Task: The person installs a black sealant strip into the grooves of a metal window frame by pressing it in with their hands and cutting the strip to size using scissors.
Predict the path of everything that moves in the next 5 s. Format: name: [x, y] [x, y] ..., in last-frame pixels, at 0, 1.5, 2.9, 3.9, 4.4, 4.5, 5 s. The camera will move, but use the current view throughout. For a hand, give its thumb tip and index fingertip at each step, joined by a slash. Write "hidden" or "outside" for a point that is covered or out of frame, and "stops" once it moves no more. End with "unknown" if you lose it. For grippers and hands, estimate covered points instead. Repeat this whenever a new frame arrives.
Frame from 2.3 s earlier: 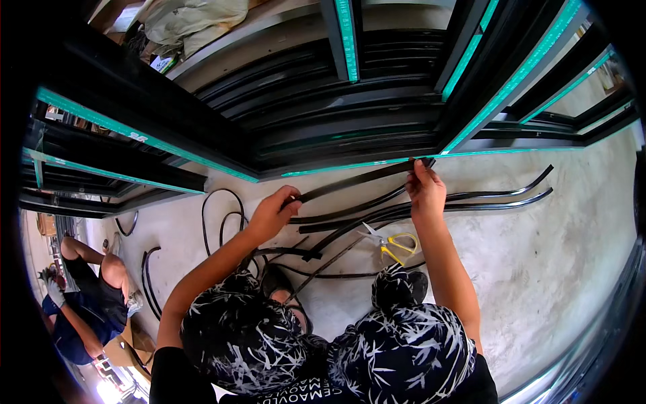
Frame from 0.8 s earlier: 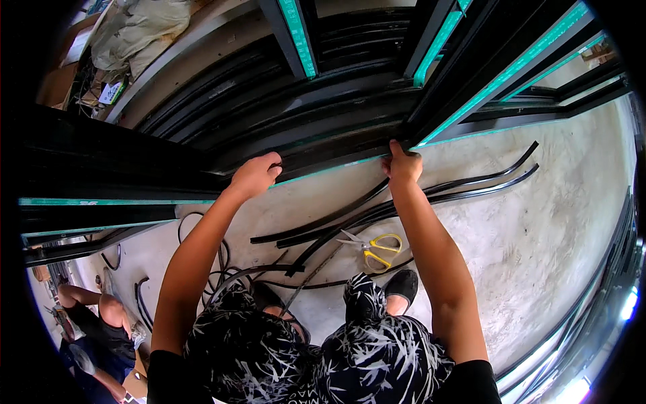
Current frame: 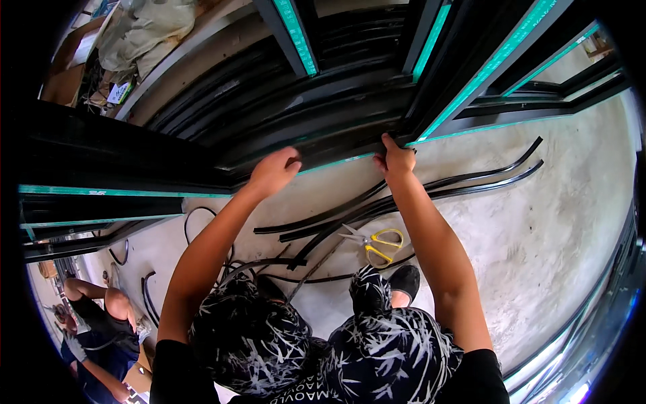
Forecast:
black rubber sealant strip: [325, 154] [316, 157] [316, 156] [320, 154] [311, 155] [310, 155] [330, 158]
left hand: [298, 165]/[295, 159] [333, 151]/[335, 143] [323, 163]/[335, 151] [318, 150]/[327, 143] [310, 151]/[324, 144] [313, 152]/[325, 144] [346, 147]/[357, 138]
right hand: [383, 134]/[386, 142] [391, 132]/[388, 144] [384, 138]/[385, 145] [381, 137]/[383, 144] [373, 139]/[378, 145] [370, 141]/[376, 145] [381, 161]/[380, 167]

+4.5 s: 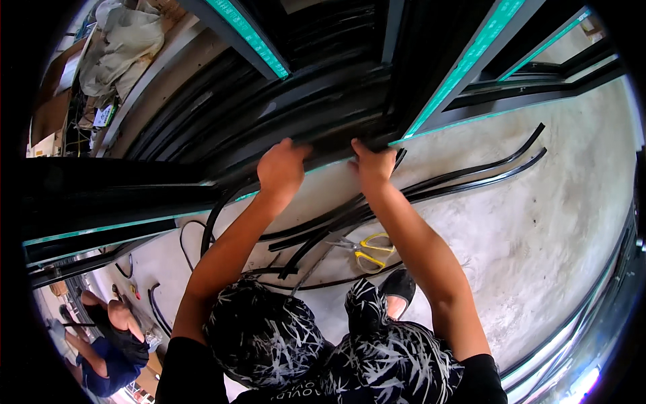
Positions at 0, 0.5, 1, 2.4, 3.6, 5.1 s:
black rubber sealant strip: [293, 162] [313, 163] [266, 174] [263, 181] [268, 176] [298, 164]
left hand: [294, 158]/[307, 149] [328, 150]/[340, 139] [253, 193]/[256, 175] [247, 205]/[238, 192] [256, 203]/[251, 191] [289, 190]/[285, 178]
right hand: [355, 140]/[363, 144] [367, 162]/[367, 168] [274, 184]/[262, 173] [253, 178]/[259, 176] [263, 173]/[265, 170] [311, 152]/[316, 151]

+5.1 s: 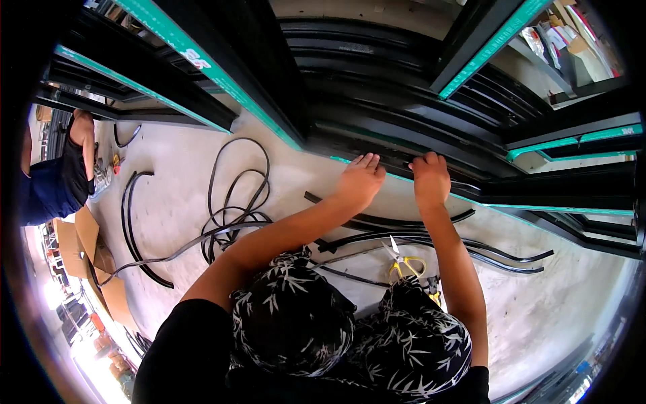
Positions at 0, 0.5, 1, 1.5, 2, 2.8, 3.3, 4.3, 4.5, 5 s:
left hand: [373, 179]/[376, 168] [356, 175]/[364, 164] [398, 188]/[403, 176] [384, 183]/[392, 170] [375, 182]/[384, 167] [337, 169]/[341, 159] [419, 182]/[428, 176] [431, 195]/[439, 184] [429, 192]/[438, 181] [422, 189]/[433, 178]
right hand: [412, 165]/[417, 167] [411, 166]/[415, 165] [419, 169]/[423, 169] [413, 182]/[414, 169] [409, 184]/[410, 172] [395, 180]/[395, 166] [445, 196]/[446, 180] [439, 195]/[442, 184] [440, 194]/[441, 182] [449, 197]/[452, 183]

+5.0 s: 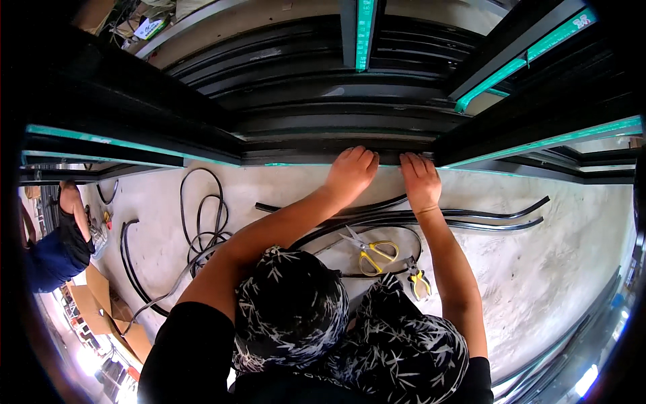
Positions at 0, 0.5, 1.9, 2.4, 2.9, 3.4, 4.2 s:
black rubber sealant strip: [353, 210] [353, 210] [349, 207] [280, 213] [272, 218] [253, 229] [238, 234]
yellow-handled scissors: [369, 250] [369, 250] [370, 249] [378, 245] [395, 247] [382, 233] [337, 247]
left hand: [369, 169]/[378, 155] [267, 169]/[270, 152] [311, 210]/[314, 206] [245, 225]/[243, 219] [337, 181]/[335, 173] [320, 222]/[319, 213] [291, 218]/[301, 201]
right hand: [406, 170]/[405, 154] [419, 169]/[422, 154] [379, 261]/[378, 239] [378, 259]/[385, 235] [385, 251]/[393, 239] [370, 246]/[385, 220] [332, 256]/[342, 220]

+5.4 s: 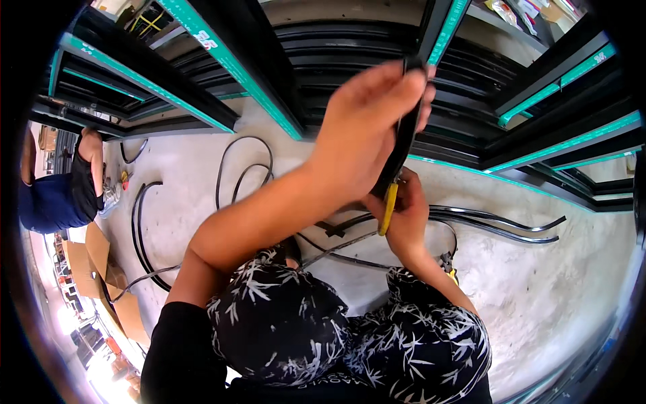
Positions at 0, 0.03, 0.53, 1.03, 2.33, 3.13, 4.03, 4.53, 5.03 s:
black rubber sealant strip: [396, 162] [403, 151] [447, 132] [358, 117] [361, 127] [462, 180] [512, 80] hidden hidden
yellow-handled scissors: [392, 197] [395, 196] [508, 75] [449, 176] [429, 208] [434, 223] stops
left hand: [415, 89]/[427, 79] [421, 60]/[434, 54] [399, 232]/[410, 219] [380, 171]/[389, 168] [399, 169]/[403, 165] [394, 241]/[401, 231] outside unknown
right hand: [369, 197]/[393, 168] [368, 191]/[392, 165] [475, 61]/[470, 47] [426, 191]/[440, 164] [416, 215]/[435, 198] [490, 110]/[506, 95] [478, 59]/[477, 62] unknown

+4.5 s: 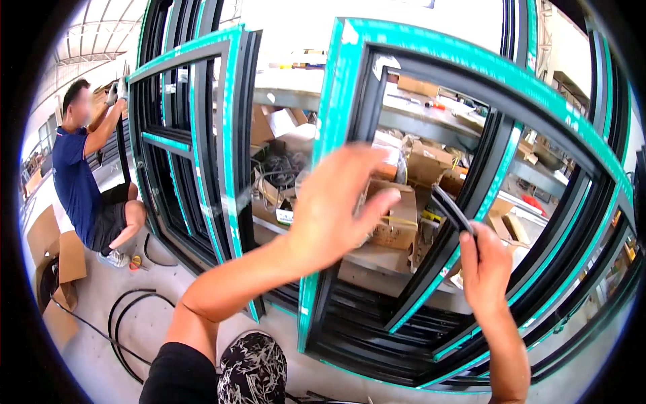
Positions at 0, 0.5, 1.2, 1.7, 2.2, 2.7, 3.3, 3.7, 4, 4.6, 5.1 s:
black rubber sealant strip: [469, 232] [461, 93] [488, 114] [486, 120] [483, 124] [486, 126] [526, 114] [537, 117] [536, 116] [535, 117] [541, 117]
left hand: [389, 196]/[386, 153] [384, 66]/[401, 18] [379, 62]/[396, 21] [377, 58]/[390, 23] [381, 58]/[389, 24] [403, 59]/[404, 24] [431, 70]/[427, 27] [454, 81]/[456, 42] [455, 76]/[458, 39] [498, 101]/[503, 66] [382, 53]/[392, 27]
right hand: [465, 236]/[469, 228] [444, 91]/[466, 104] [435, 86]/[455, 91] [427, 85]/[446, 90] [425, 83]/[443, 93] [432, 87]/[446, 81] [546, 156]/[553, 146] [550, 148]/[558, 140] [552, 146]/[560, 137] [552, 147]/[563, 131] [557, 151]/[566, 136]

